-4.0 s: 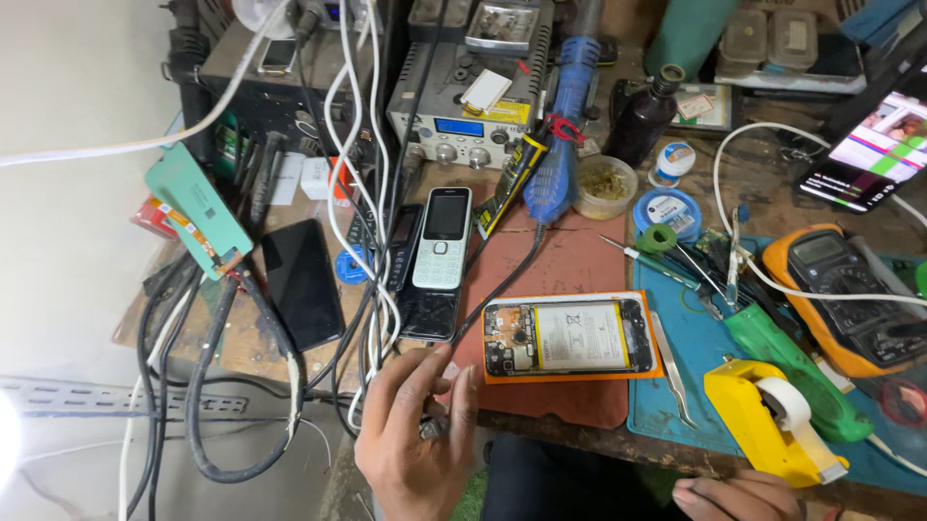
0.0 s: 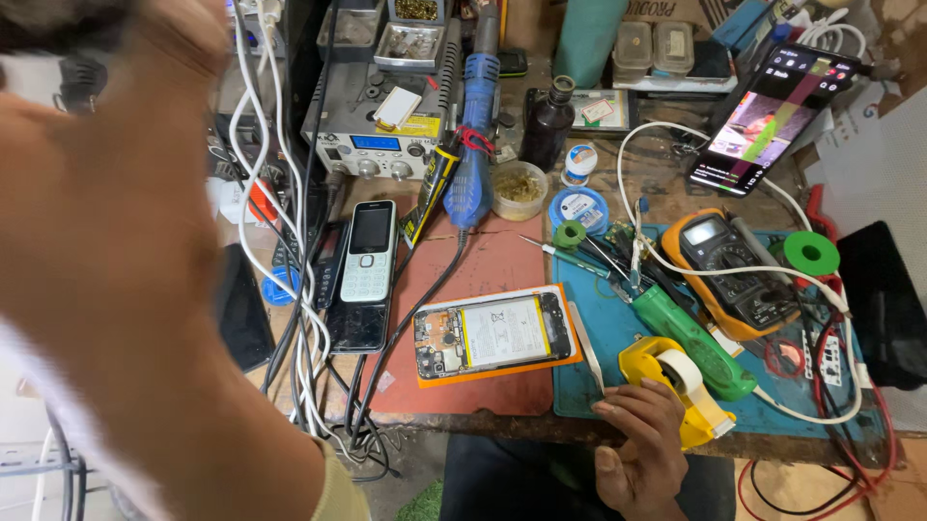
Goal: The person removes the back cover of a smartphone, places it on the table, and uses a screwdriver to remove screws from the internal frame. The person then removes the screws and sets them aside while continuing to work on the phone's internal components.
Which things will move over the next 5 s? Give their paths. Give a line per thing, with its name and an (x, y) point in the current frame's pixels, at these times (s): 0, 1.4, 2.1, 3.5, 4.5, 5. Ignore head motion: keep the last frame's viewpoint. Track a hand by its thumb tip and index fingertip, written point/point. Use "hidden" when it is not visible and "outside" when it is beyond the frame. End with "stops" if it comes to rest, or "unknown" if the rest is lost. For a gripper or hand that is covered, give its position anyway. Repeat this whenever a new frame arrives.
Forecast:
small black internal frame plate: hidden hidden hidden (475, 324) (478, 302) (475, 311)
left hand: (268, 118)/(53, 3) (586, 280)/(553, 194) (580, 284)/(539, 187) (450, 384)/(426, 367) (455, 401)/(434, 400) (456, 387)/(437, 365)
right hand: (603, 439)/(611, 405) (594, 267)/(607, 221) (619, 220)/(626, 204) (500, 314)/(492, 286) (507, 298)/(511, 272) (488, 287)/(477, 272)

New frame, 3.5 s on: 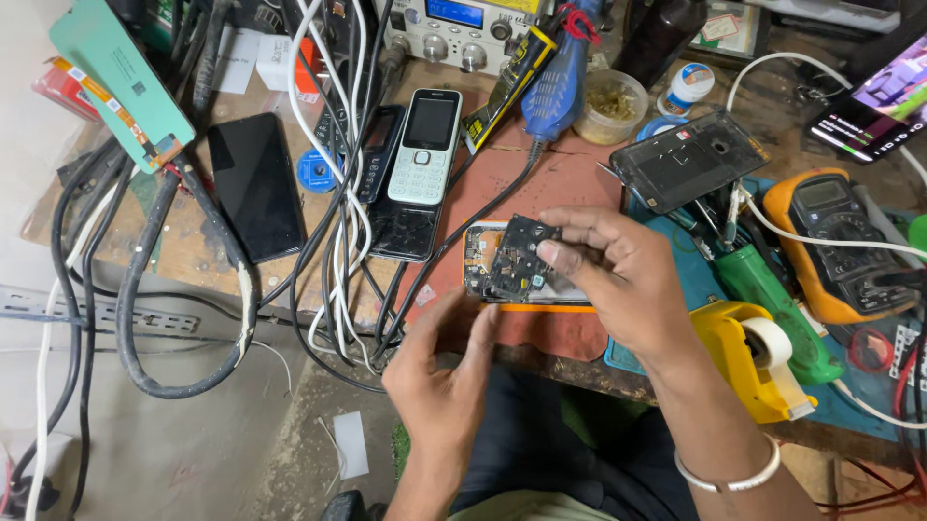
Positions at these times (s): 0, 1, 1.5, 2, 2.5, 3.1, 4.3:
small black internal frame plate: (520, 258) (530, 234) (522, 243) (501, 260) stops
left hand: (485, 316)/(461, 294) (488, 334)/(466, 328) (490, 319)/(476, 293) (480, 316)/(457, 295) (476, 310)/(464, 294) (483, 318)/(475, 292) (497, 311)/(478, 296)
right hand: (551, 251)/(546, 219) (565, 234)/(575, 207) (544, 219)/(532, 200) (522, 238)/(509, 219) (510, 250)/(503, 221) (504, 274)/(501, 223) (511, 251)/(500, 227)

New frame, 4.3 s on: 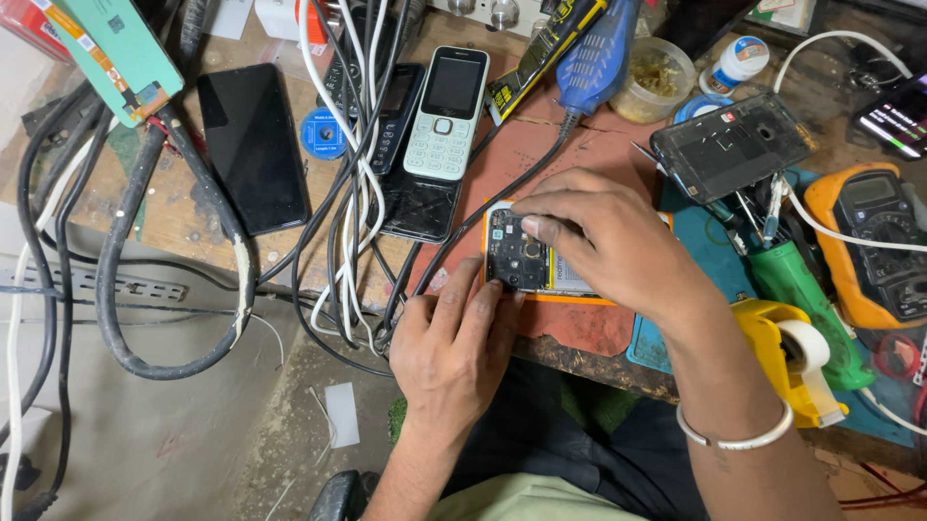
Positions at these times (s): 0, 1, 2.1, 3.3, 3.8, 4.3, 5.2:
opened smartphone with exposed battery: (571, 263) (578, 262) (586, 257) (591, 268) (589, 265) (585, 263) (597, 273)
small black internal frame plate: (519, 249) (523, 252) (528, 246) (533, 259) (529, 257) (529, 255) (540, 265)
left hand: (510, 296)/(492, 280) (519, 300)/(506, 282) (512, 300)/(507, 277) (532, 267)/(527, 236) (515, 262)/(524, 234) (520, 264)/(524, 233) (528, 266)/(525, 237)
right hand: (529, 234)/(518, 206) (523, 217)/(523, 209) (538, 245)/(547, 207) (553, 270)/(558, 243) (546, 267)/(555, 237) (535, 262)/(553, 239) (564, 276)/(574, 244)

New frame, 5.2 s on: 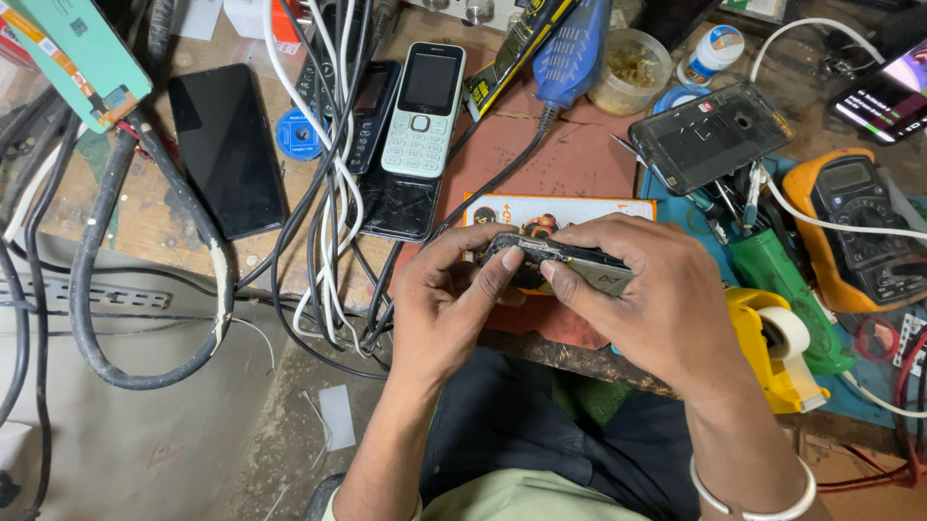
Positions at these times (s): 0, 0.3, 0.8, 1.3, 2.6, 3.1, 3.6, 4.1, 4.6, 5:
opened smartphone with exposed battery: (582, 266) (579, 263) (590, 262) (588, 261) (552, 265) (549, 267) (534, 270) (522, 270) (531, 258) (537, 255)
small black internal frame plate: (524, 260) (523, 258) (552, 242) (545, 245) (494, 240) (488, 242) (473, 245) (463, 243) (470, 239) (476, 237)
left hand: (512, 262)/(509, 233) (511, 261)/(510, 234) (519, 269)/(515, 231) (521, 267)/(501, 227) (513, 367)/(503, 251) (510, 354)/(496, 250) (490, 365)/(486, 255) (498, 338)/(470, 259) (501, 308)/(479, 253) (506, 306)/(484, 250)
right hand: (548, 271)/(557, 238) (541, 264)/(550, 237) (598, 234)/(591, 215) (580, 230)/(573, 213) (637, 266)/(650, 242) (809, 317)/(838, 299) (915, 385)/(923, 374) outside outside (690, 251)/(700, 227)

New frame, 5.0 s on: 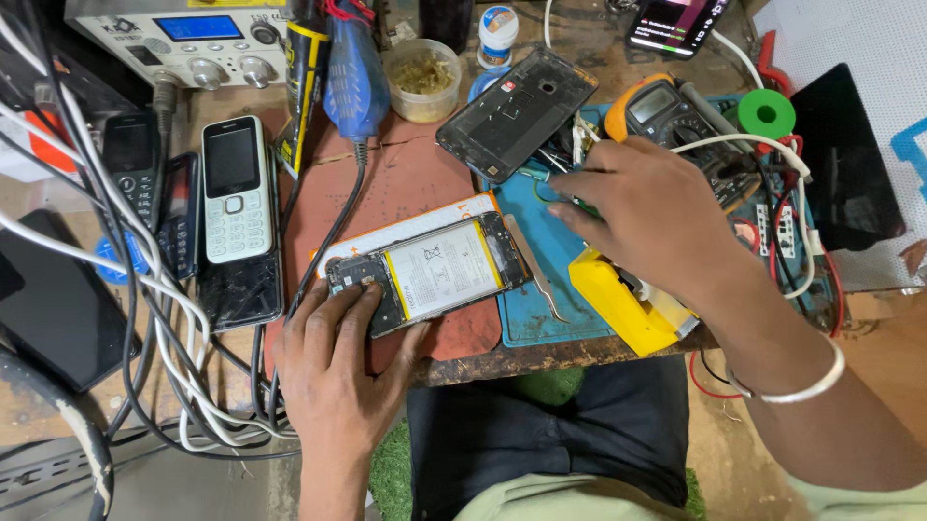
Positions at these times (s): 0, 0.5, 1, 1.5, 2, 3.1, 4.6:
small black internal frame plate: (361, 278) (362, 281) (363, 279) (365, 279) (366, 279) (375, 275) (380, 270)
teal precision screwdriver: (539, 177) (515, 181) (531, 202) (565, 189) (576, 37) (591, 105) (476, 238)
left hand: (418, 329)/(372, 288) (420, 327)/(374, 286) (421, 326)/(373, 287) (423, 323)/(376, 285) (425, 322)/(378, 284) (434, 318)/(387, 282) (442, 317)/(394, 277)
right hand: (564, 214)/(564, 189) (543, 204)/(560, 187) (581, 225)/(590, 199) (570, 209)/(589, 124) (573, 55)/outside (581, 140)/(668, 33) (474, 255)/(526, 186)

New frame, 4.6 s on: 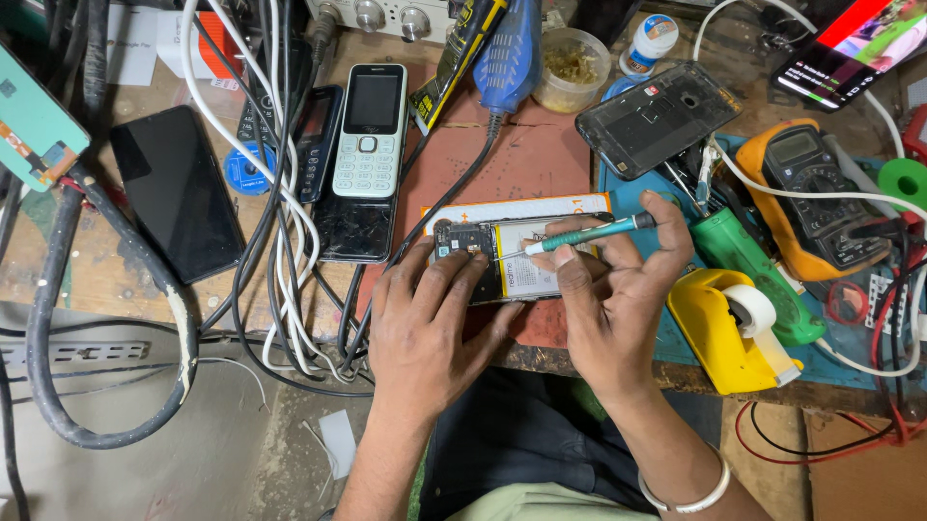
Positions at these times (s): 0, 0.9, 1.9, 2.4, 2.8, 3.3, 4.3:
teal precision screwdriver: (577, 237) (579, 237) (578, 235) (564, 230) (511, 243) (503, 232) (720, 84)
right hand: (564, 254)/(640, 199) (568, 254)/(644, 195) (563, 252)/(637, 199) (549, 251)/(624, 191) (498, 271)/(529, 212) (488, 280)/(513, 193) (711, 87)/(781, 60)

